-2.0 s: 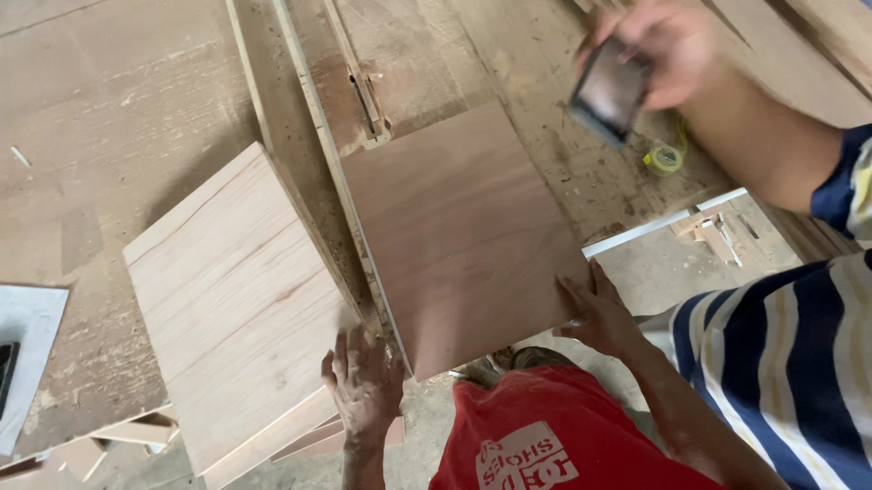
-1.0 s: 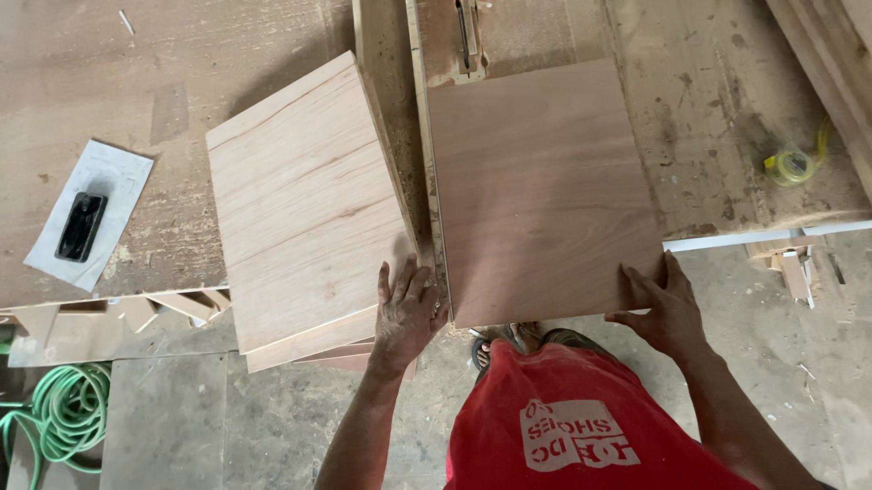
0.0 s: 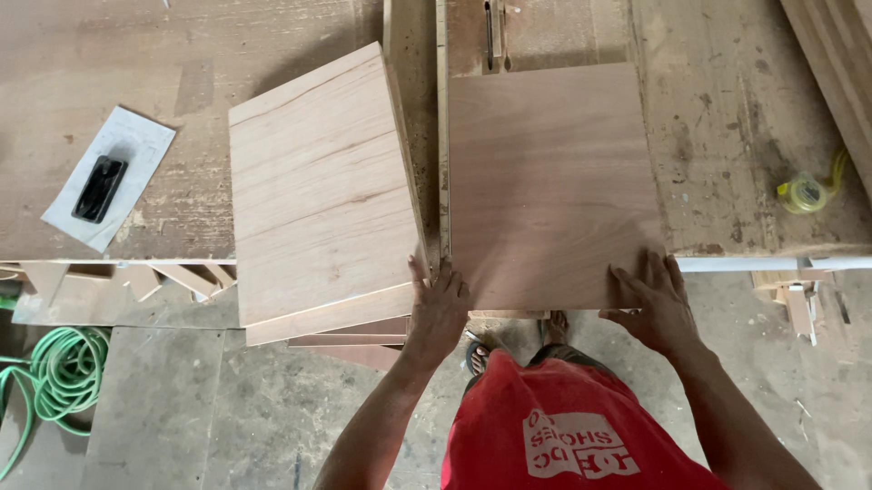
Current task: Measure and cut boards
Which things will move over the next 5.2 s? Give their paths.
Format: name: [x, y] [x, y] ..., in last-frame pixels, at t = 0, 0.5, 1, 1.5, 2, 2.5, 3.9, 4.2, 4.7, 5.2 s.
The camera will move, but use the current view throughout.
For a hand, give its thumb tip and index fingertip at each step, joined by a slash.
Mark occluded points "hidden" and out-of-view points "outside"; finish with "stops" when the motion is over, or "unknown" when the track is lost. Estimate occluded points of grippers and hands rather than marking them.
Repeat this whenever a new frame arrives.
reddish plywood board: [553, 188] [553, 188] [554, 181] [555, 164] [551, 145] [550, 117] [544, 58] [546, 38] [546, 8] outside
left hand: [464, 322]/[462, 287] [460, 302]/[462, 285] [466, 293]/[466, 274] [466, 275]/[466, 265] [465, 252]/[468, 243] [464, 227]/[468, 216] [459, 164]/[462, 157] [460, 146]/[461, 139] [459, 121]/[463, 109] [461, 92]/[462, 84]
right hand: [600, 318]/[611, 271] [598, 318]/[600, 278] [596, 305]/[596, 272] [595, 285]/[594, 253] [591, 264]/[591, 230] [590, 231]/[588, 197] [580, 165]/[576, 134] [579, 144]/[576, 115] [580, 116]/[576, 87] [574, 87]/[572, 60]

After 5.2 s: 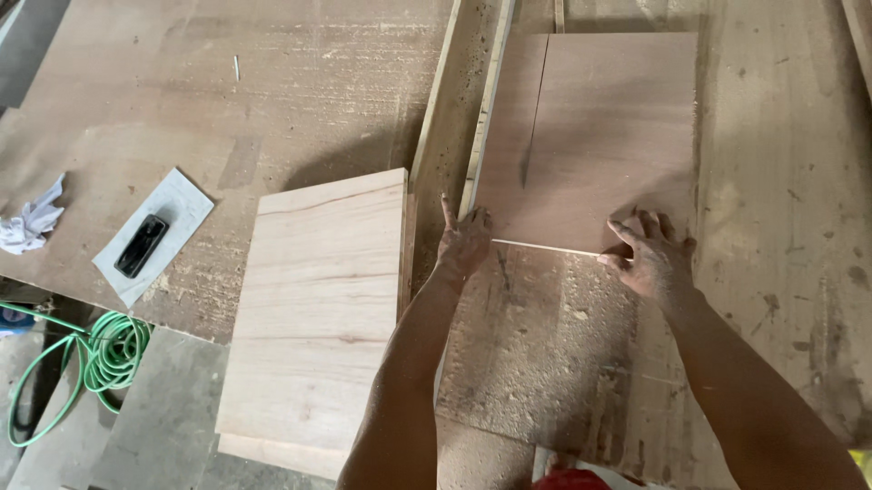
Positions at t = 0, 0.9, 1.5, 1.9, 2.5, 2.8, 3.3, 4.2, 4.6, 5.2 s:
reddish plywood board: [593, 139] [600, 96] [604, 80] [624, 83] [644, 95] [636, 110] [642, 113] [674, 259] [667, 336] [622, 388]
narrow plywood strip: hidden hidden hidden [528, 50] [528, 37] [523, 40] [483, 51] [279, 282] [283, 296] [283, 296]
left hand: [483, 229]/[488, 218] [490, 187]/[497, 174] [492, 169]/[498, 159] [495, 130]/[503, 119] [534, 83]/[508, 81] [550, 84]/[508, 63] [456, 72]/[456, 83] [271, 353]/[276, 363] [545, 443]/[527, 413] outside
right hand: [606, 257]/[611, 223] [613, 200]/[617, 169] [615, 186]/[619, 154] [615, 186]/[621, 160] [687, 125]/[731, 124] [683, 126]/[727, 120] [691, 130]/[718, 132] [708, 366]/[739, 373] [675, 480]/[731, 459] outside

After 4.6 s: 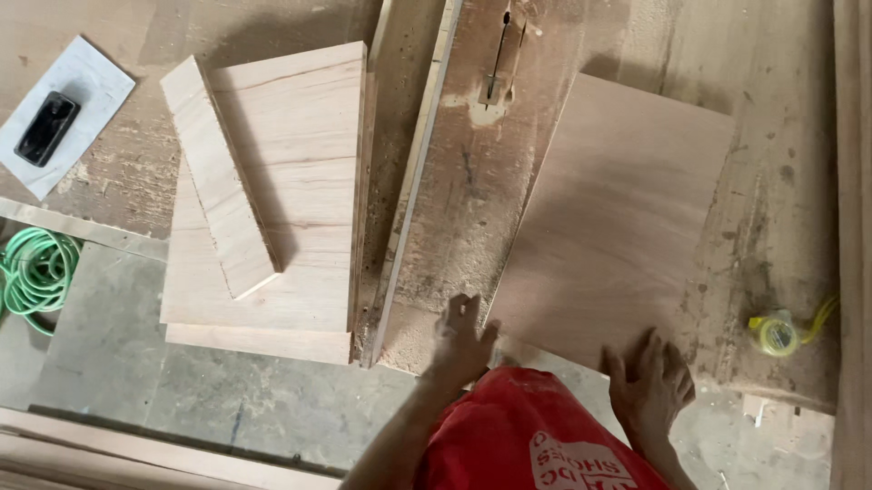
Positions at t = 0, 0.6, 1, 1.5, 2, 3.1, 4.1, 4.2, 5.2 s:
reddish plywood board: [616, 225] [570, 271] [494, 271] [487, 251] [493, 222] [523, 136] [538, 57] [542, 51] outside
left hand: [495, 321]/[479, 298] [463, 392]/[458, 385] [397, 385]/[389, 381] [398, 393]/[386, 392] [411, 337]/[404, 330] [417, 245]/[433, 222] [440, 159]/[448, 144] [441, 150]/[449, 137] [455, 61]/[464, 52]
right hand: [608, 349]/[657, 331] [591, 441]/[618, 392] [528, 427]/[545, 385] [511, 404]/[528, 360] [518, 358]/[535, 319] [537, 272]/[549, 237] [543, 195]/[555, 163] [544, 188]/[556, 156] [563, 96]/[573, 67]

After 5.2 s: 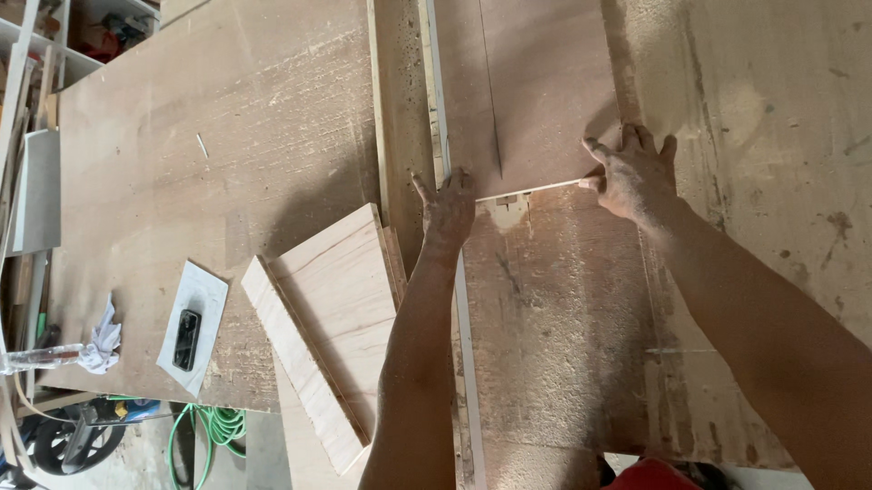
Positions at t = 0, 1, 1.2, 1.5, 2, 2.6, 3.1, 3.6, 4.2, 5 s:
reddish plywood board: [525, 75] [549, 49] [549, 51] [586, 38] [591, 41] [595, 50] [640, 122] [692, 305] [668, 376] [532, 382]
narrow plywood strip: hidden [460, 45] [460, 33] [459, 22] [461, 4] [355, 66] [292, 289] [295, 310] stops
left hand: [461, 194]/[467, 180] [455, 139]/[462, 127] [454, 110]/[457, 98] [446, 90]/[453, 70] [497, 41]/[453, 45] [328, 129]/[339, 134] [284, 353]/[299, 355] [495, 405]/[509, 408] outside outside
right hand: [588, 178]/[588, 142] [584, 157]/[585, 121] [584, 155]/[586, 119] [675, 121]/[667, 90] [652, 112]/[675, 80] [655, 111]/[670, 87] [705, 240]/[738, 217] [746, 486]/[767, 455] outside/[754, 486] outside/[609, 467]

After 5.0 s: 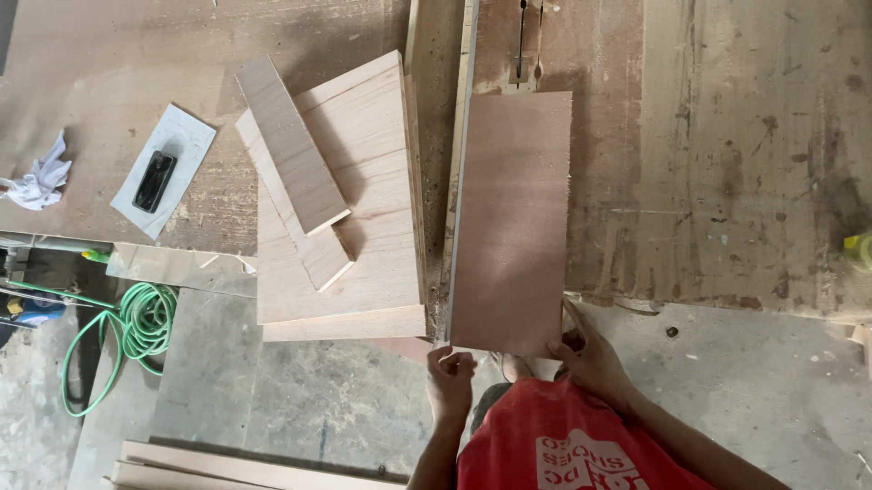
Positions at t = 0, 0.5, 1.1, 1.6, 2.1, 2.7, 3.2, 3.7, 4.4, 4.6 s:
reddish plywood board: [514, 222] [515, 217] [518, 176] [521, 135] [526, 93] [536, 33] outside outside outside outside
left hand: [466, 356]/[453, 350] [458, 347]/[468, 313] [466, 300]/[473, 265] [469, 247]/[477, 226] [468, 209]/[479, 188] [478, 146]/[484, 132] [484, 113]/[487, 90] [483, 65]/[488, 54] [488, 42]/[493, 28] [487, 36]/[492, 25]
right hand: [552, 343]/[566, 295] [551, 358]/[553, 314] [552, 305]/[555, 267] [558, 262]/[557, 232] [558, 220]/[557, 193] [564, 160]/[561, 135] [561, 117]/[557, 98] [562, 83]/[559, 64] [565, 56]/[559, 38] [565, 52]/[560, 34]

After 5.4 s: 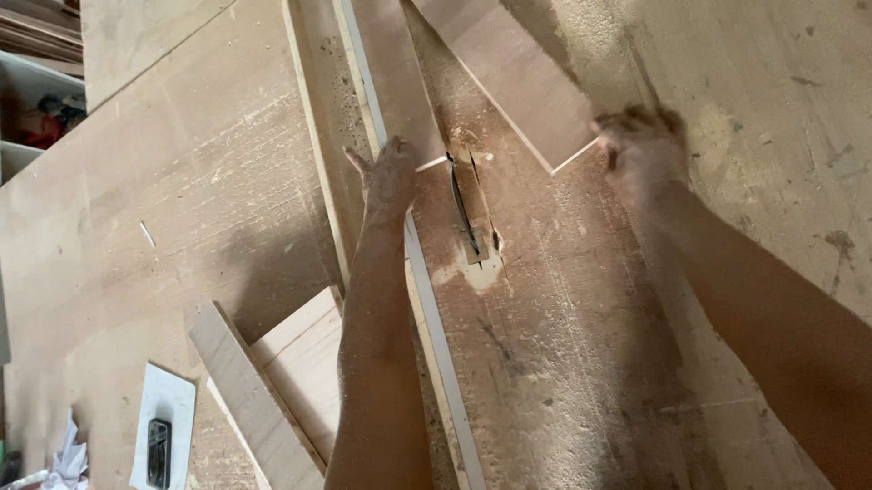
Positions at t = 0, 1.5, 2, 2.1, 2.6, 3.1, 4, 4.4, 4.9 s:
reddish plywood board: [507, 68] [529, 69] [675, 255] [706, 295] [740, 417] outside [505, 463] [501, 459] [490, 406]
narrow plywood strip: [398, 75] [290, 172] [250, 464] [265, 472] [267, 489] outside stops
left hand: [411, 166]/[408, 150] [281, 273]/[284, 282] outside outside outside outside outside outside outside
right hand: [607, 150]/[597, 136] [569, 162]/[611, 103] [711, 431]/[782, 371] [737, 477]/[828, 406] outside/[802, 460] outside outside/[552, 484] outside/[555, 487] outside/[537, 466]

